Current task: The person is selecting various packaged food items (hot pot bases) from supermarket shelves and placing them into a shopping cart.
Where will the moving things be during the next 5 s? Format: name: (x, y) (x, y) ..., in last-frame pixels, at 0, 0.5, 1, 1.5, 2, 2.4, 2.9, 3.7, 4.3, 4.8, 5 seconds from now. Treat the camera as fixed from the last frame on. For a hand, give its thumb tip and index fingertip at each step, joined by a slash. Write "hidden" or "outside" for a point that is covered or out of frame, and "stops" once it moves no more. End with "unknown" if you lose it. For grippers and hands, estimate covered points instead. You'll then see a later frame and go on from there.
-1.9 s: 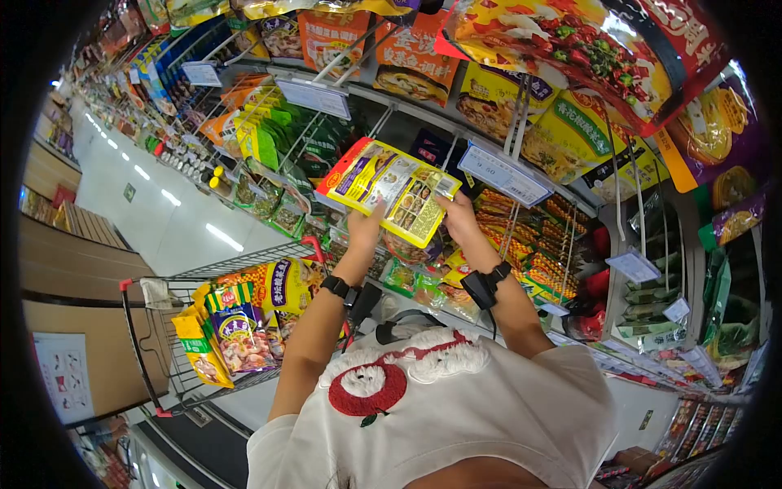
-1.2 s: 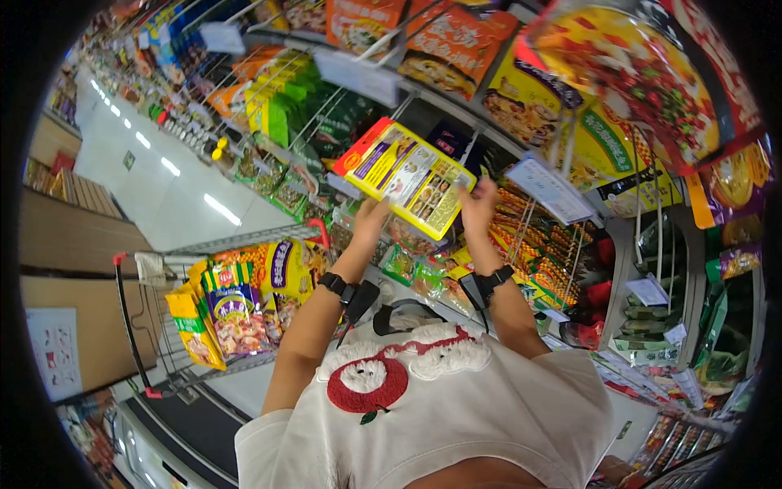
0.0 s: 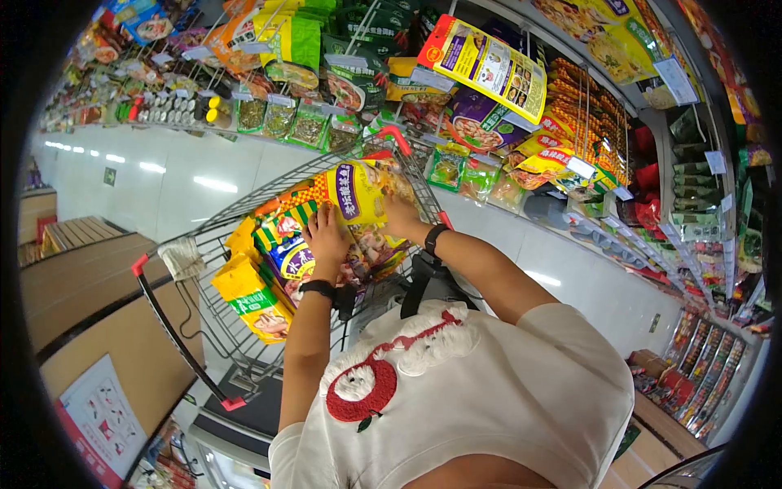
yellow pickled fish seasoning packet with red top: (364, 192) (373, 186) (382, 167) (480, 136) (558, 164) (554, 151) (540, 150) (442, 147) (488, 82) (482, 70) (485, 68)
left hand: (341, 232)/(330, 207) (343, 209)/(347, 203) (376, 171)/(376, 167) (466, 205)/(426, 138) (566, 246)/(560, 219) (573, 239)/(549, 199) (566, 233)/(539, 186) (442, 214)/(418, 180) (485, 103)/(477, 95) (494, 83)/(493, 90) (491, 93)/(495, 106)
right hand: (384, 231)/(389, 197) (387, 229)/(395, 199) (399, 182)/(399, 177) (549, 177)/(529, 172) (627, 228)/(607, 212) (705, 407)/(716, 400) (692, 431)/(689, 444) (658, 456)/(659, 472) (565, 98)/(562, 87) (533, 70)/(537, 63) (547, 74)/(561, 62)

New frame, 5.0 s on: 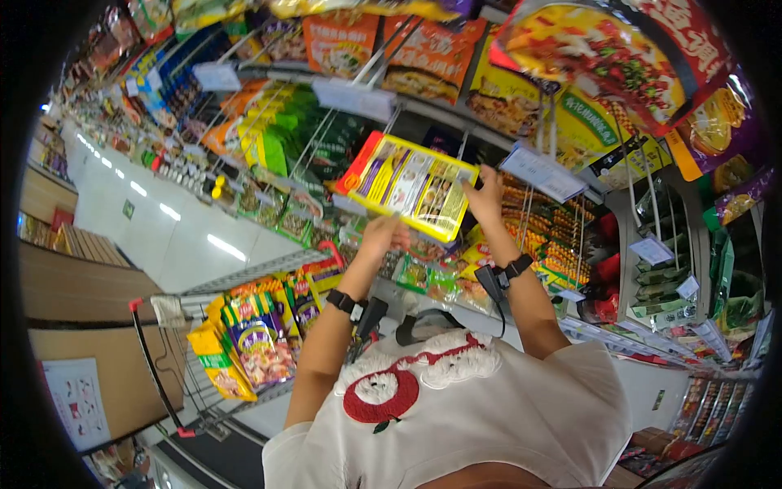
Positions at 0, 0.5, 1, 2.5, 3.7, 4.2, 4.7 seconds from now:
yellow pickled fish seasoning packet with red top: (325, 281) (325, 281) (329, 299) (280, 282) (303, 261) (348, 245) (333, 244)
left hand: (394, 216)/(402, 227) (290, 311)/(278, 309) (317, 337)/(317, 336) (262, 311)/(259, 298) (270, 274)/(288, 245) (287, 249)/(290, 231) (284, 263)/(278, 249)
right hand: (468, 184)/(484, 168) (324, 305)/(320, 291) (324, 331)/(339, 320) (330, 310)/(332, 306) (348, 262)/(333, 256) (349, 296)/(331, 302) (357, 306)/(333, 317)

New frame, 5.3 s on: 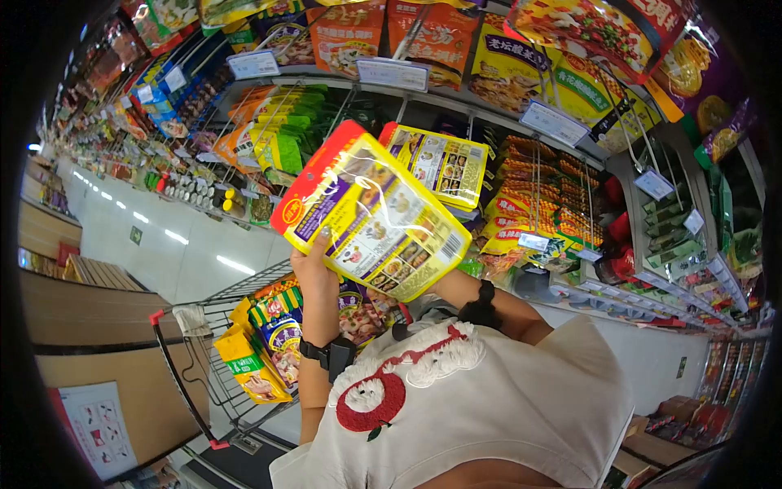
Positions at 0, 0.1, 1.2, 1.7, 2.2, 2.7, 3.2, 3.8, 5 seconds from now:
yellow pickled fish seasoning packet with red top: (373, 214) (368, 217) (432, 166) (427, 172) stops
purple seasoning packet with green-yellow striped top: (357, 311) (357, 311) (357, 311) (357, 311) (339, 303) (339, 304) (316, 288) (316, 290) (311, 294)
left hand: (323, 230)/(316, 221) (318, 225)/(314, 217) (396, 176)/(399, 191) (371, 232)/(381, 246) (318, 303)/(314, 284) (320, 308)/(315, 286) (335, 310)/(330, 305) (332, 322)/(331, 305) (329, 319)/(328, 308)
right hand: (399, 247)/(372, 268) (403, 226)/(373, 242) (478, 162)/(493, 158) (418, 223)/(413, 205) (353, 316)/(368, 301) (348, 306)/(364, 297) (328, 341)/(331, 337) (339, 308)/(333, 300) (342, 326)/(329, 321)

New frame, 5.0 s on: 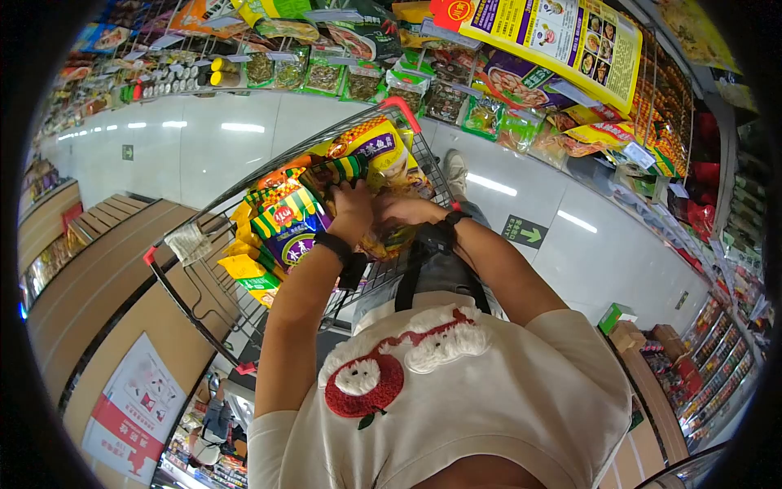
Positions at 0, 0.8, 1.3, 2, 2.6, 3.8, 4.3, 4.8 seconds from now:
yellow pickled fish seasoning packet with red top: (544, 37) (531, 16) (515, 18) (513, 15) (523, 16) (376, 194) (393, 183) (377, 173)
purple seasoning packet with green-yellow striped top: (340, 183) (379, 188) stops
left hand: (366, 213)/(363, 195) (510, 71)/(530, 88) (557, 52)/(558, 51) (574, 56)/(567, 51) (576, 57)/(559, 41) (343, 240)/(337, 229) (365, 230)/(369, 222) (363, 225)/(352, 212)
right hand: (384, 222)/(367, 215) outside outside outside/(527, 1) outside (382, 170)/(386, 167) (407, 178)/(421, 171) (383, 194)/(396, 167)

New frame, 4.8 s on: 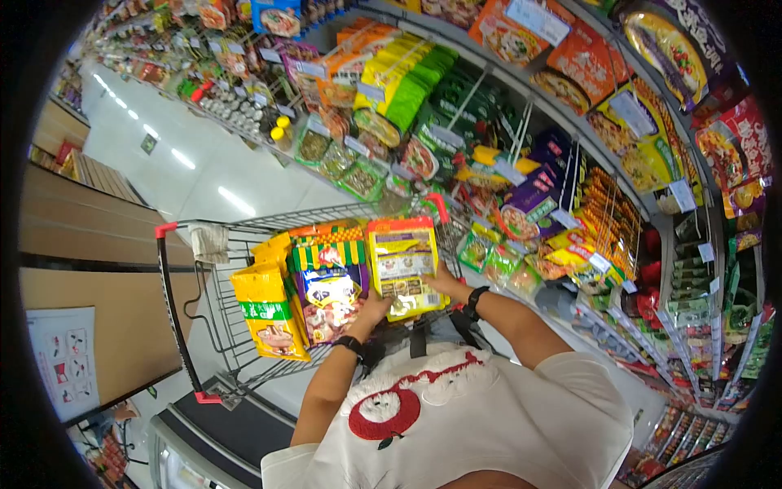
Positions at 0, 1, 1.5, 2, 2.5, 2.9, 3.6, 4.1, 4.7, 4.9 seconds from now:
yellow pickled fish seasoning packet with red top: (404, 265) (319, 195) (319, 195) (319, 195) (319, 195) (319, 195) hidden hidden hidden hidden
yellow hot pot base bag with green band: (269, 313) (269, 313) (269, 313) (269, 313) (175, 242) (178, 239) (153, 151) (190, 113) (205, 94) (201, 84)
wire shopping cart with red corners: (303, 291) (226, 241) (194, 215) (176, 206) (152, 209) stops
left hand: (393, 297)/(381, 288) (290, 279)/(273, 271) (253, 240)/(242, 235) (214, 212)/(214, 207) (150, 246)/(150, 251) (154, 247)/(157, 250) (106, 184)/(116, 180) (180, 147)/(189, 158) (166, 137)/(180, 134) (151, 130)/(161, 126)
right hand: (421, 274)/(432, 258) (321, 240)/(317, 216) (273, 193)/(272, 172) (246, 168)/(250, 151) (162, 219)/(168, 211) (164, 235)/(171, 228) (147, 130)/(146, 135) (180, 92)/(169, 99) (183, 82)/(163, 101) (193, 75)/(187, 91)

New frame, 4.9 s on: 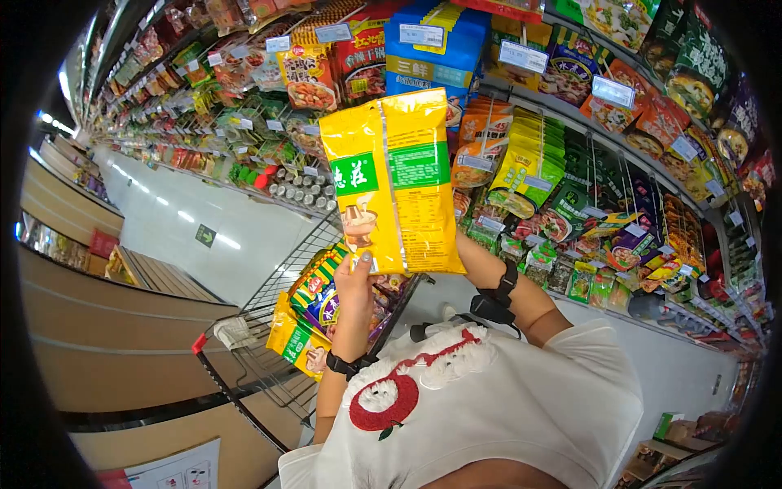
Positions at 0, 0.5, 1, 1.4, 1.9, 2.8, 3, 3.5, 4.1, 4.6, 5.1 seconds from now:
yellow hot pot base bag with green band: (393, 186) (377, 168) (375, 166) (378, 169) (365, 181) (378, 185) (381, 180) (435, 204) (412, 208) (399, 209) (399, 212)
left hand: (366, 253)/(370, 246) (359, 257)/(349, 247) (339, 254)/(346, 241) (346, 262)/(351, 245) (362, 278)/(351, 249) (361, 272)/(354, 241) (363, 268)/(356, 238) (326, 229)/(327, 213) (326, 246)/(324, 229) (305, 245)/(305, 232) (309, 247)/(310, 234)
right hand: (425, 182)/(398, 198) (440, 163)/(400, 171) (421, 188)/(409, 172) (422, 187)/(409, 172) (409, 209)/(400, 184) (405, 182)/(400, 171) (400, 188)/(403, 168) (402, 213)/(376, 229) (385, 239)/(361, 263) (372, 260)/(349, 285) (364, 262)/(342, 289)

